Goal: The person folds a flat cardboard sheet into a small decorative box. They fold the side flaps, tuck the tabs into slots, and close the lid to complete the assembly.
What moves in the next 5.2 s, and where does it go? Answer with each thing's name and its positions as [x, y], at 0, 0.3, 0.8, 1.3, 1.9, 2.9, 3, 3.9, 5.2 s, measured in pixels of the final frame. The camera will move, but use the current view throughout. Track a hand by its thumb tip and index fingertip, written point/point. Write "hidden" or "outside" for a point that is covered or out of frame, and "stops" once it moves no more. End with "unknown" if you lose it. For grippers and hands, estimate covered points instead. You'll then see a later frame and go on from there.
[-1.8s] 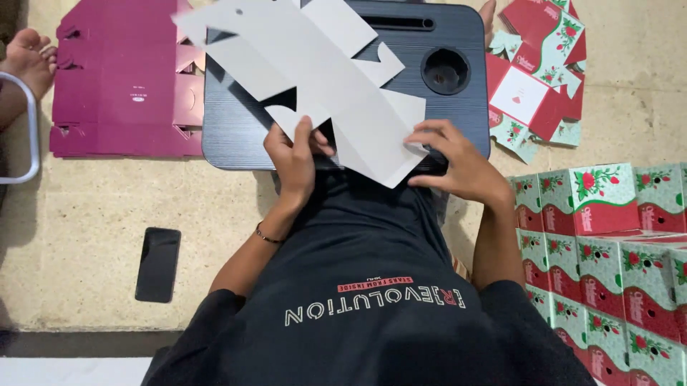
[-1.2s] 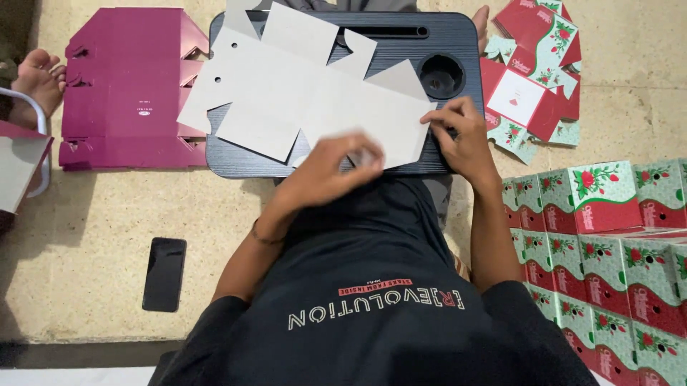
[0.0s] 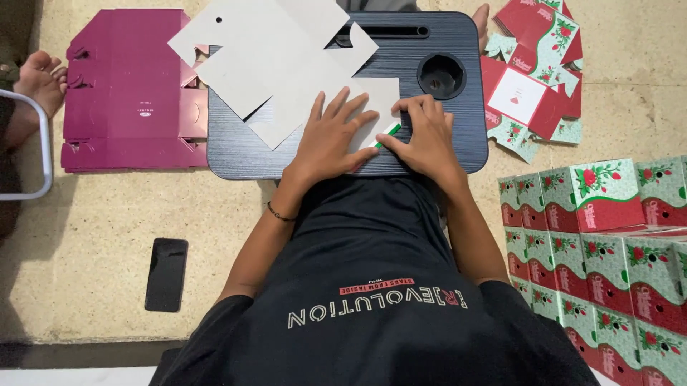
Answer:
red and green floral cardboard box blank: [292, 66] [292, 66] [291, 78] [292, 79] [292, 79] [292, 79] [292, 79] [291, 76] [310, 82]
left hand: [379, 152]/[377, 116] [373, 148]/[377, 119] [368, 131]/[384, 113] [371, 133]/[382, 112] [372, 133]/[382, 111] [372, 134]/[381, 111] [373, 133]/[381, 111] [373, 132]/[378, 118] [400, 139]/[403, 136]
right hand: [377, 139]/[395, 115] [386, 126]/[402, 102] [399, 114]/[416, 92] [404, 111]/[424, 81] [368, 153]/[394, 93] [390, 125]/[404, 88] [371, 152]/[382, 105] [367, 164]/[384, 102] [408, 112]/[432, 73]

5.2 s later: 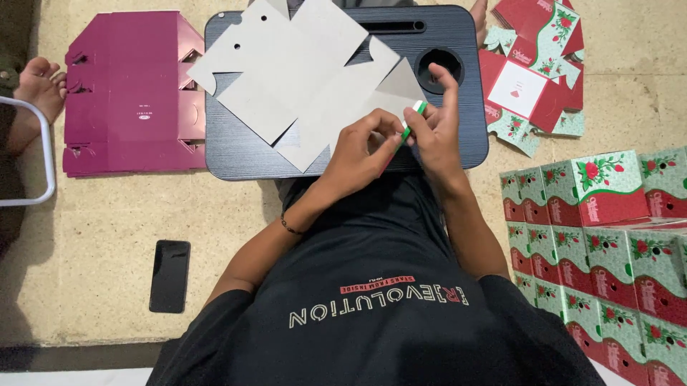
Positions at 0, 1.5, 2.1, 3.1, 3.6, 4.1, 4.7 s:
red and green floral cardboard box blank: [306, 80] [329, 95] stops
left hand: [398, 136]/[401, 133] [356, 120]/[352, 92] [363, 129]/[350, 89] [357, 126]/[349, 89] [357, 125]/[349, 89] unknown
right hand: [405, 108]/[429, 68] [369, 134]/[391, 94] [395, 111]/[408, 82] [357, 148]/[368, 102] [370, 139]/[369, 104] [390, 115]/[383, 91] [387, 123]/[408, 76]

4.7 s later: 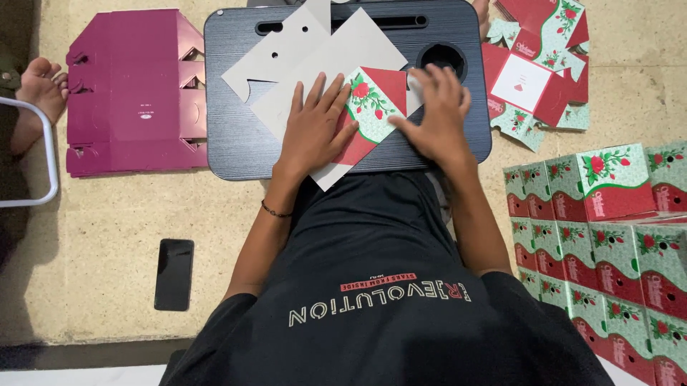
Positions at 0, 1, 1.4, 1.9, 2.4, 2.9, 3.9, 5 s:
red and green floral cardboard box blank: [327, 92] [340, 88] [339, 93] [347, 91] [331, 101] [325, 108] stops
left hand: [358, 124]/[349, 84] [345, 136]/[374, 106] [336, 105]/[349, 106] [291, 117]/[327, 116] [335, 103]/[328, 77] [330, 131]/[329, 102] [355, 129]/[350, 99] [359, 129]/[347, 97]
right hand: [388, 119]/[409, 71] [423, 104]/[423, 97] [459, 72]/[473, 64] [421, 110]/[432, 64] [360, 177]/[361, 124] [352, 171]/[351, 145] [369, 128]/[378, 100] [356, 161]/[379, 141]

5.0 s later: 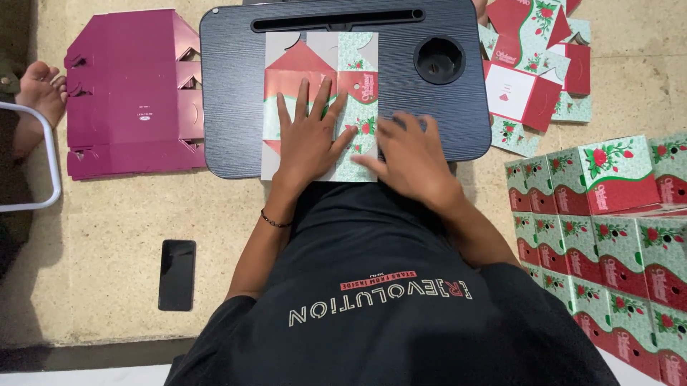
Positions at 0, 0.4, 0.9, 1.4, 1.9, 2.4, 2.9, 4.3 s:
red and green floral cardboard box blank: [321, 105] [320, 105] [320, 106] [322, 105] [321, 105] [321, 104] [305, 91] [319, 83]
left hand: [357, 126]/[345, 93] [357, 127]/[344, 93] [357, 127]/[344, 94] [356, 127]/[345, 93] [350, 124]/[343, 91] [330, 115]/[321, 107] [208, 88]/[209, 85] [270, 78]/[252, 43]
right hand: [355, 158]/[378, 137] [353, 136]/[375, 101] [345, 115]/[374, 79] [347, 135]/[375, 100] [353, 180]/[375, 137] [346, 126]/[373, 86] [401, 113]/[397, 100] [319, 143]/[310, 118]

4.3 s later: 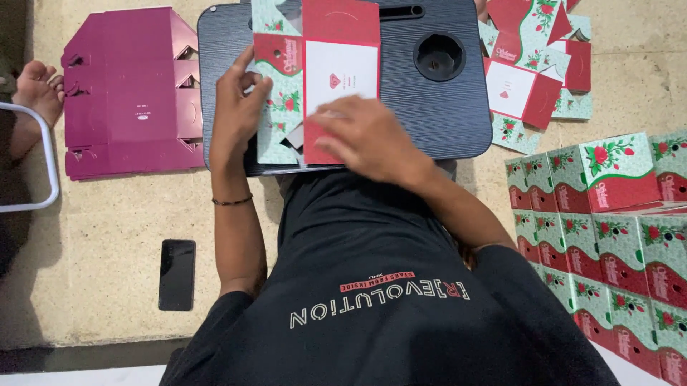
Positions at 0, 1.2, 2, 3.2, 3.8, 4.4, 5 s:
red and green floral cardboard box blank: [318, 81] [320, 83] [320, 83] [319, 84] [318, 85] [301, 86] [350, 75]
left hand: [268, 77]/[249, 42] [334, 100]/[297, 61] [333, 104]/[299, 63] [333, 104]/[298, 63] [318, 109]/[268, 71] [314, 90]/[326, 83] [341, 188]/[335, 162]
right hand: [318, 143]/[309, 117] [369, 52]/[398, 53] [359, 130]/[372, 86] [356, 135]/[376, 89] [376, 84]/[392, 70] [349, 164]/[351, 104] [445, 55]/[455, 38]

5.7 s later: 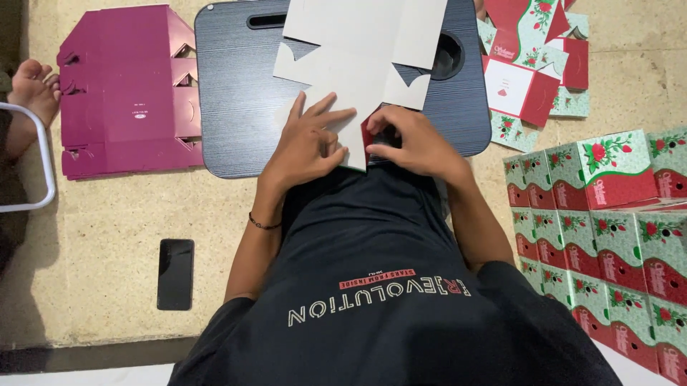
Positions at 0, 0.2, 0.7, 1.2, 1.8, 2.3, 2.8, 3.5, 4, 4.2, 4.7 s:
red and green floral cardboard box blank: [354, 66] [358, 66] [357, 67] [357, 67] [356, 67] [356, 66] [357, 66] [357, 66] [362, 66] [381, 69] [378, 68]
left hand: [347, 150]/[328, 165] [349, 161]/[327, 169] [354, 154]/[360, 135] [353, 149]/[360, 135] [355, 149]/[355, 135] [353, 147]/[360, 133] [353, 146]/[360, 134] [353, 146]/[360, 134] [352, 144]/[360, 136] [349, 144]/[342, 149] [362, 150]/[348, 136]
right hand: [368, 149]/[368, 128] [356, 150]/[362, 134] [375, 107]/[395, 93] [373, 107]/[399, 95] [370, 117]/[388, 104] [361, 156]/[378, 113] [358, 168]/[376, 111] [355, 167]/[372, 110] [386, 99]/[405, 89] [396, 118]/[411, 99] [372, 112]/[369, 93]

